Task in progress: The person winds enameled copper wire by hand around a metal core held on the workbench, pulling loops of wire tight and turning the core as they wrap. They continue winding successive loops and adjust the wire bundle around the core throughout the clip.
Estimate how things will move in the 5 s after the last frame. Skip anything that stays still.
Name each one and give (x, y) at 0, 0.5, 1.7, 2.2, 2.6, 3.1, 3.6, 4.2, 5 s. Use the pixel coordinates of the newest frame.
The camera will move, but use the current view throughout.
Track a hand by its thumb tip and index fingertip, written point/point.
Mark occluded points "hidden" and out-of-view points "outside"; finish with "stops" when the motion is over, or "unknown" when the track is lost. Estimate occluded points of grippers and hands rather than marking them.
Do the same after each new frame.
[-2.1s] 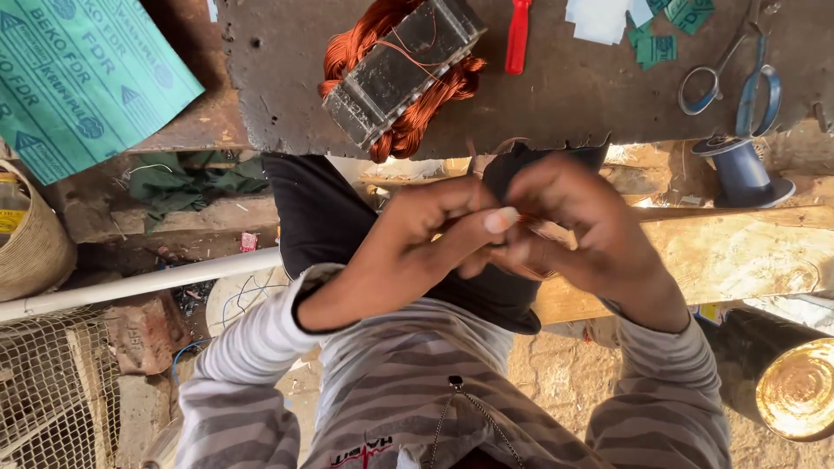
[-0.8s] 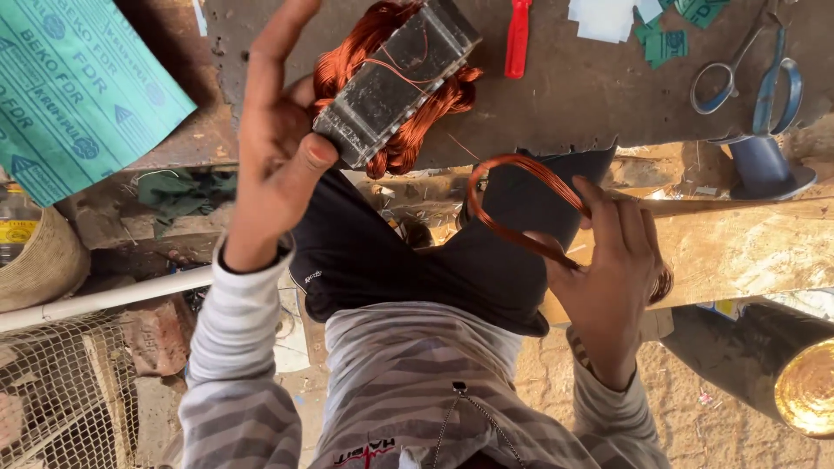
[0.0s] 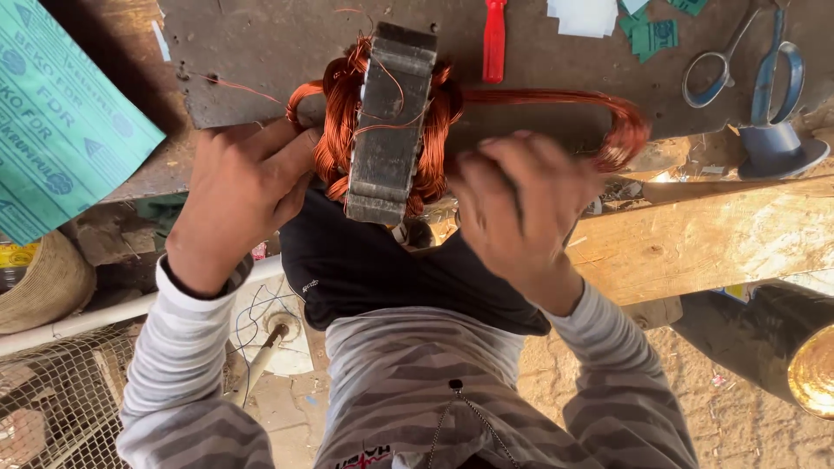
metal stator core with copper windings: (390, 124) (390, 124) (399, 121) (395, 121) (389, 116) (363, 113) (369, 107) (376, 115) (374, 116)
loose copper wire coil: (521, 102) (523, 129) (534, 114) (526, 132) (511, 166) (497, 174) (504, 172) (515, 177) (522, 164)
small white insulation paper piece: hidden hidden hidden hidden hidden (590, 71) (586, 143) (522, 166) (427, 201)
left hand: (304, 171)/(314, 143) (293, 151)/(314, 99) (315, 138)/(305, 141) (326, 161)/(317, 150) (373, 238)/(292, 208) (365, 204)/(293, 154) (355, 200)/(280, 172) (365, 207)/(299, 152) (376, 214)/(348, 122)
right hand: (446, 161)/(476, 133) (476, 149)/(462, 137) (467, 140)/(465, 137) (473, 162)/(471, 159) (688, 125)/(698, 95) (598, 126)/(613, 78) (581, 151)/(593, 134) (615, 230)/(624, 218) (432, 203)/(441, 194)

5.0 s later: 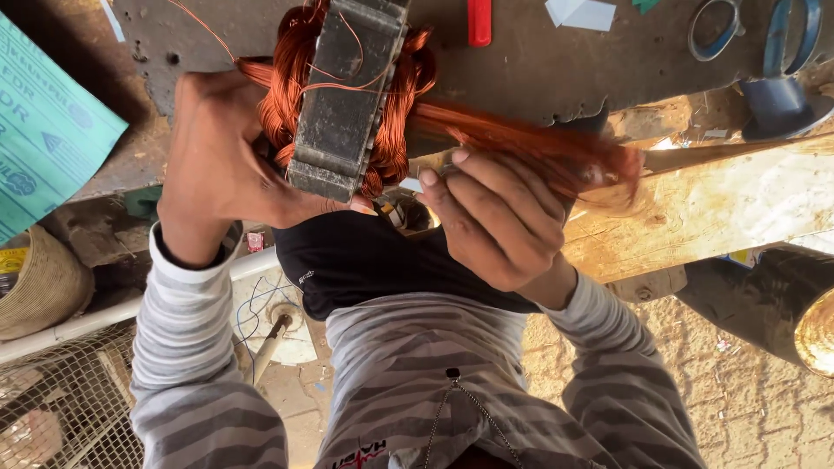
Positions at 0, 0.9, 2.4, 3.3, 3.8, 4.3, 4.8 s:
metal stator core with copper windings: (347, 98) (329, 100) (346, 103) (358, 111) (313, 84) (292, 78) (286, 92)
loose copper wire coil: (508, 138) (525, 79) (515, 86) (514, 127) (462, 120) (396, 153) (383, 159)
left hand: (360, 202)/(322, 107) (361, 200)/(328, 84) (365, 200)/(326, 71) (358, 214)/(282, 124) (253, 130)/(263, 75) (155, 90)/(179, 82) (203, 132)/(208, 125)
right hand: (418, 187)/(426, 177) (423, 129)/(411, 112) (430, 116)/(426, 114) (443, 226)/(447, 207) (455, 77)/(460, 52) (395, 98)/(404, 97) (370, 124)/(368, 125)

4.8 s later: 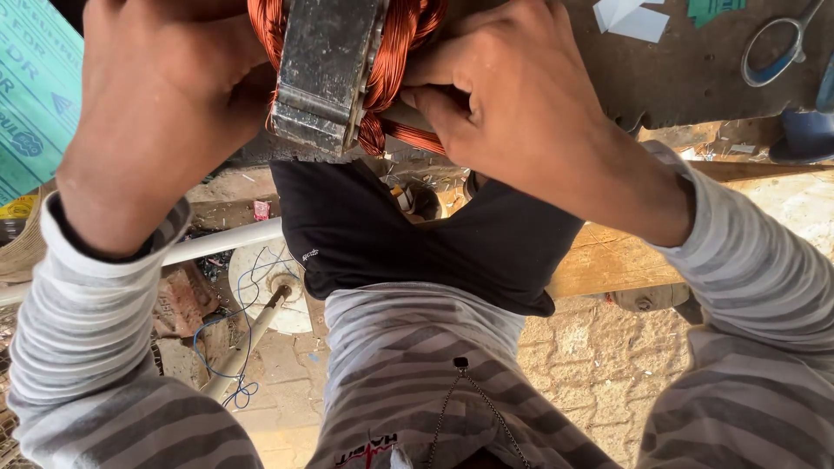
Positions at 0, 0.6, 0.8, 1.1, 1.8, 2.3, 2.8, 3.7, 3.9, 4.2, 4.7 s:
metal stator core with copper windings: (328, 55) (334, 64) (334, 63) (340, 62) (339, 56) (360, 59) (355, 64) (344, 74) (341, 74) (346, 76) (353, 72)
loose copper wire coil: (417, 137) (425, 146) (426, 145) (468, 158) (494, 160) (499, 152) (467, 152) (410, 152) (404, 150) (411, 158) (417, 159)
small white insulation paper piece: (641, 25) (641, 25) (641, 25) (641, 25) (641, 25) (613, 118) (648, 130) hidden hidden hidden hidden
left hand: (236, 89)/(242, 82) (258, 84)/(252, 63) (251, 87)/(234, 76) (249, 79)/(234, 69) (305, 128)/(317, 70) (402, 17)/(360, 18) unknown
right hand: (413, 97)/(411, 98) (415, 102)/(407, 100) (415, 103)/(420, 92) (421, 101)/(416, 97) (630, 94)/(655, 34) (623, 119)/(622, 115) (667, 116)/(658, 112) (407, 108)/(404, 101) (401, 103)/(397, 92) (411, 115)/(405, 105) (430, 102)/(420, 92)

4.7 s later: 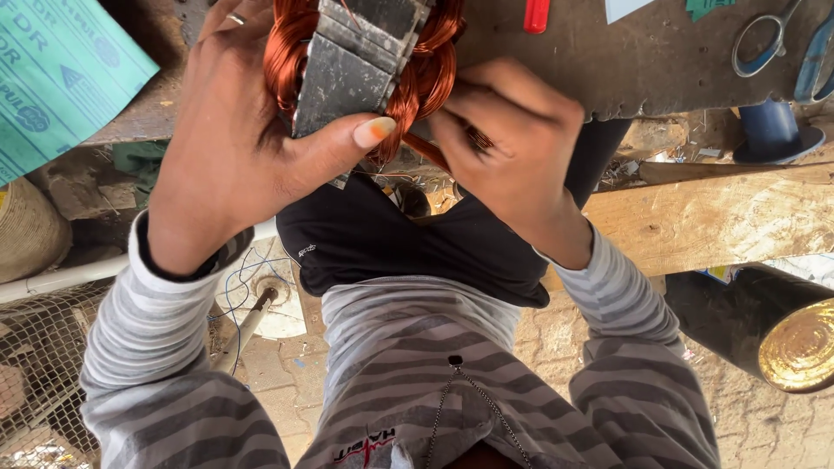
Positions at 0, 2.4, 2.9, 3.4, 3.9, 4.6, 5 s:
metal stator core with copper windings: (358, 63) (351, 81) (351, 83) (351, 85) stops
loose copper wire coil: (425, 151) (517, 146) (511, 138) (522, 142) (516, 165) (518, 104) (517, 99)
right hand: (444, 94)/(436, 82) (641, 183)/(621, 210) (648, 166)/(621, 197) (654, 194)/(623, 226) (594, 298)/(611, 279) (490, 140)/(447, 88) (482, 149)/(454, 81)

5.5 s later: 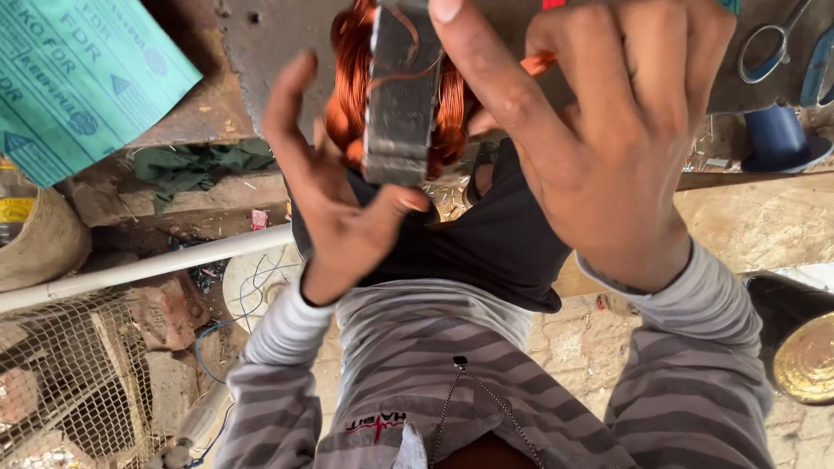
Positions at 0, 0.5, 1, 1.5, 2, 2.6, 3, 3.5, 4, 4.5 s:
metal stator core with copper windings: (401, 85) (398, 84) (390, 82) (381, 40) (369, 35) (375, 37) (389, 34) (380, 45) (384, 45) (383, 38)
loose copper wire coil: (534, 65) (502, 81) (507, 115) (510, 15) (503, 14) (515, 45) (524, 38) (524, 35) (525, 34) (522, 28)
left hand: (416, 191)/(295, 84) (350, 139)/(382, 126) (374, 129)/(366, 109) (335, 70)/(357, 66) (302, 63)/(317, 49) (334, 26)/(332, 29) (357, 39)/(341, 34) (300, 64)/(293, 43) (319, 69)/(330, 42) (335, 67)/(325, 43)
right hand: (513, 103)/(480, 41) (493, 55)/(430, 11) (399, 195)/(454, 152) (492, 81)/(483, 56) (465, 77)/(467, 55) (511, 72)/(475, 59) (473, 56)/(467, 52) (465, 63)/(467, 67) (461, 65)/(486, 95) (488, 40)/(489, 32)

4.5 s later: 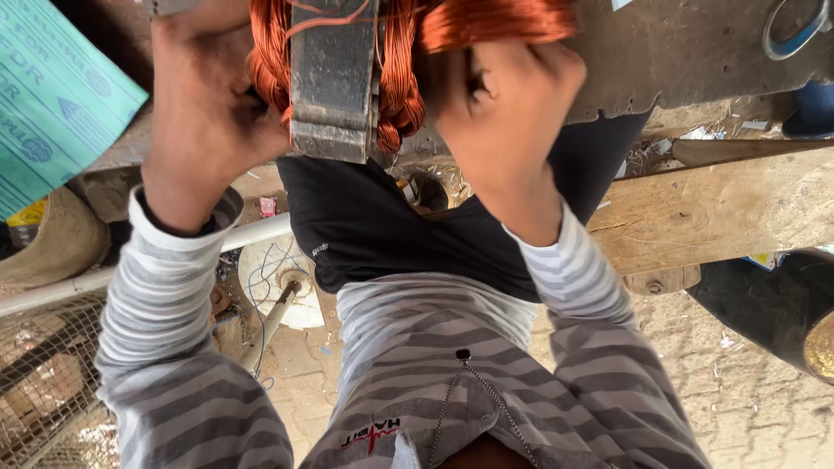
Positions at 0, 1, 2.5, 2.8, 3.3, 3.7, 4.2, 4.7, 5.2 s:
metal stator core with copper windings: (335, 59) (339, 63) (369, 61) (368, 62) (371, 61) (373, 62) (371, 65) (346, 65) (331, 71)
loose copper wire coil: (495, 23) (503, 27) (521, 21) (523, 15) (523, 16) (519, 29) (491, 26) (450, 151) (441, 144)
left hand: (302, 84)/(286, 62) (316, 82)/(311, 22) (307, 74)/(306, 49) (300, 77)/(304, 47) (293, 73)/(305, 53) (287, 81)/(304, 57) (319, 89)/(324, 92) (280, 55)/(291, 69) (246, 64)/(228, 61)
right hand: (459, 40)/(457, 33) (632, 115)/(620, 104) (477, 89)/(476, 83) (470, 67)/(474, 73) (491, 61)/(474, 55) (387, 174)/(427, 137) (400, 79)/(416, 102) (433, 67)/(462, 21) (432, 96)/(444, 75)

